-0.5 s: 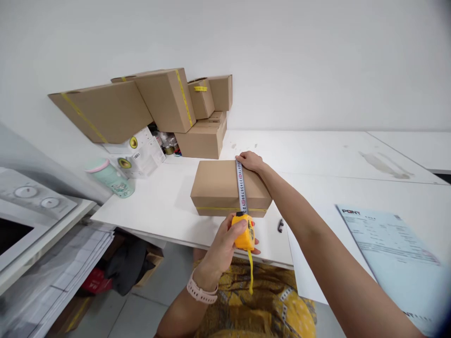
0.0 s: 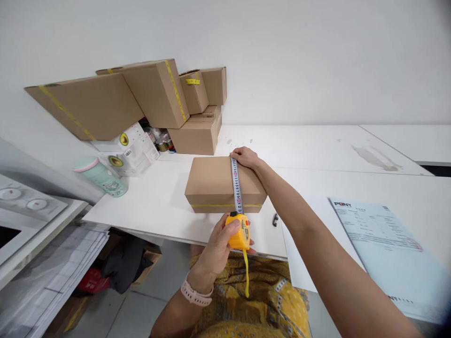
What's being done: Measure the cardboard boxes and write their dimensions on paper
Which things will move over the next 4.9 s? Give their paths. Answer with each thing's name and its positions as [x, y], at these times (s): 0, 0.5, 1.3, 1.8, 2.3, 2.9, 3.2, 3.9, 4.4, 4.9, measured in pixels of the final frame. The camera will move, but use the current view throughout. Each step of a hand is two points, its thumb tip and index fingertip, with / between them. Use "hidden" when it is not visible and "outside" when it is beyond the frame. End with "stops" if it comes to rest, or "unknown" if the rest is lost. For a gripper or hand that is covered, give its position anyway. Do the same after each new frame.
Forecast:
yellow tape measure: [238, 232] [236, 234] [175, 211] [204, 222] [236, 236] [238, 236] [239, 236] [239, 236] [224, 258] [234, 286]
cardboard box with yellow tape stripe: [225, 184] [225, 184] [229, 184] [231, 171] [232, 169] [232, 168] [232, 168] [231, 168] [227, 182] [224, 180]
left hand: [241, 220]/[242, 220] [239, 221]/[242, 220] [177, 212]/[179, 197] [214, 225]/[209, 202] [244, 234]/[241, 219] [245, 236]/[243, 221] [247, 235]/[244, 220] [247, 235]/[243, 220] [234, 271]/[230, 232] [241, 307]/[244, 261]
right hand: [231, 155]/[234, 161] [231, 156]/[234, 162] [265, 183]/[263, 172] [256, 144]/[255, 151] [258, 143]/[248, 138] [255, 145]/[240, 142] [253, 146]/[240, 142] [254, 145]/[240, 142] [244, 170]/[244, 162] [320, 195]/[291, 185]

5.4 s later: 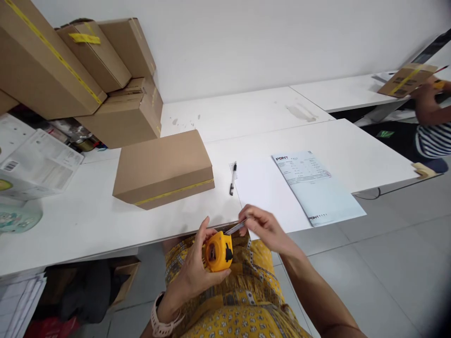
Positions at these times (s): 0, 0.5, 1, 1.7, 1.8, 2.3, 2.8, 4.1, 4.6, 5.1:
yellow tape measure: [219, 253] [168, 168] [164, 158] [160, 160] stops
black and clear pen: [233, 178] [233, 180] [241, 173] [257, 170] [256, 172] [255, 166] stops
left hand: [225, 268]/[208, 219] [184, 181]/[168, 155] [178, 168]/[167, 147] [246, 210]/[243, 189] stops
right hand: [245, 220]/[242, 224] [234, 168]/[240, 169] [240, 166]/[236, 166] [237, 168]/[239, 174] [234, 171]/[238, 174] [238, 173]/[242, 176] stops

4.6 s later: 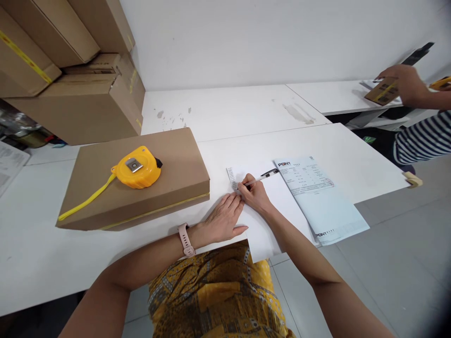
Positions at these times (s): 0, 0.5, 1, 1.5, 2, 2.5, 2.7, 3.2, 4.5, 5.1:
black and clear pen: [259, 177] [259, 178] [260, 178] [261, 177] [261, 177] [260, 177] [260, 178] [261, 177] [261, 177] [247, 189]
right hand: [239, 184]/[244, 188] [239, 184]/[244, 188] [240, 184]/[245, 187] [241, 184]/[246, 187] [241, 184]/[246, 187] [241, 184]/[246, 187] [241, 184]/[246, 187] [242, 183]/[247, 187] [242, 183]/[247, 186] [249, 179]/[239, 174]

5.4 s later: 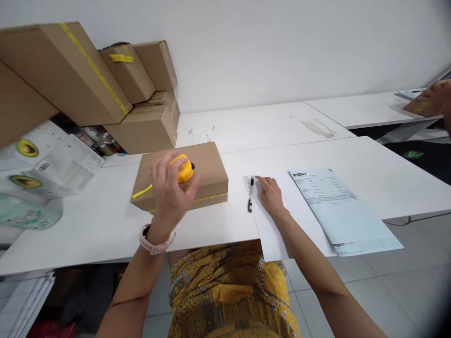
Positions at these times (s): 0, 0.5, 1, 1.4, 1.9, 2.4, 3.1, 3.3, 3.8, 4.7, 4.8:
yellow tape measure: [183, 169] [183, 164] [147, 162] [103, 178] [118, 176] [117, 177] [156, 234] [200, 223] [201, 224] [131, 241] [132, 238]
left hand: [201, 178]/[193, 163] [173, 157]/[184, 152] [132, 155]/[153, 159] [95, 170]/[116, 170] [105, 169]/[126, 171] [106, 168]/[126, 170] [128, 248]/[157, 216] [175, 239]/[189, 225] [174, 223]/[192, 218] [119, 250]/[120, 231] [116, 247]/[121, 226]
right hand: [266, 188]/[255, 178] [235, 159]/[227, 166] [198, 138]/[215, 155] [215, 152]/[227, 163] [206, 157]/[212, 170] [204, 157]/[213, 172] [196, 130]/[206, 143] [175, 138]/[185, 147] [178, 145]/[185, 151] [223, 161]/[215, 158] [219, 169]/[212, 163]

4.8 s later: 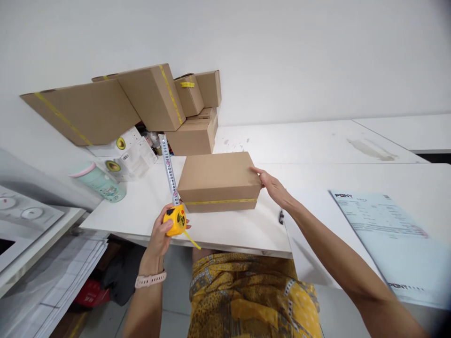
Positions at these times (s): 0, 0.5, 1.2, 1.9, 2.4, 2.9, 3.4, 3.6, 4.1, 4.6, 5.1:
yellow tape measure: [175, 221] [196, 229] [231, 255] [235, 255] [226, 264] [238, 270] [249, 277] [256, 272] [222, 184] [217, 176] [217, 176]
cardboard box with yellow tape stripe: [219, 181] [229, 176] [228, 178] [229, 176] [228, 179] [221, 191] [220, 180] stops
black and clear pen: [281, 215] [281, 215] [281, 215] [281, 215] [281, 215] [281, 215] [281, 215] [281, 215] [283, 205] [306, 192] [317, 203]
left hand: [175, 219]/[174, 206] [203, 231]/[200, 202] [235, 256]/[238, 231] [238, 257]/[241, 233] [226, 274]/[232, 236] unknown
right hand: [261, 173]/[251, 168] [258, 151]/[257, 154] [256, 155]/[241, 145] [251, 154]/[238, 149] [246, 161]/[246, 151] [278, 205]/[267, 192] [318, 247]/[302, 233] [286, 263]/[272, 244] [284, 196]/[289, 196] [301, 190]/[297, 186] [291, 192]/[287, 199]

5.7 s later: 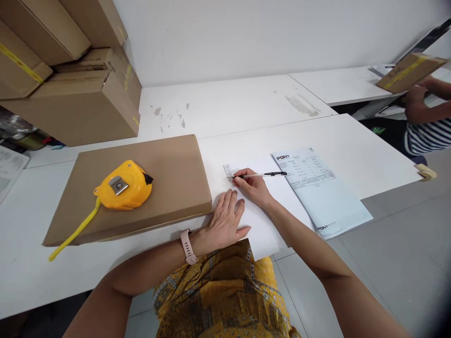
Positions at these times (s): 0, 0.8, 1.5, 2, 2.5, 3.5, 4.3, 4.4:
right hand: [235, 177]/[235, 178] [235, 182]/[241, 186] stops

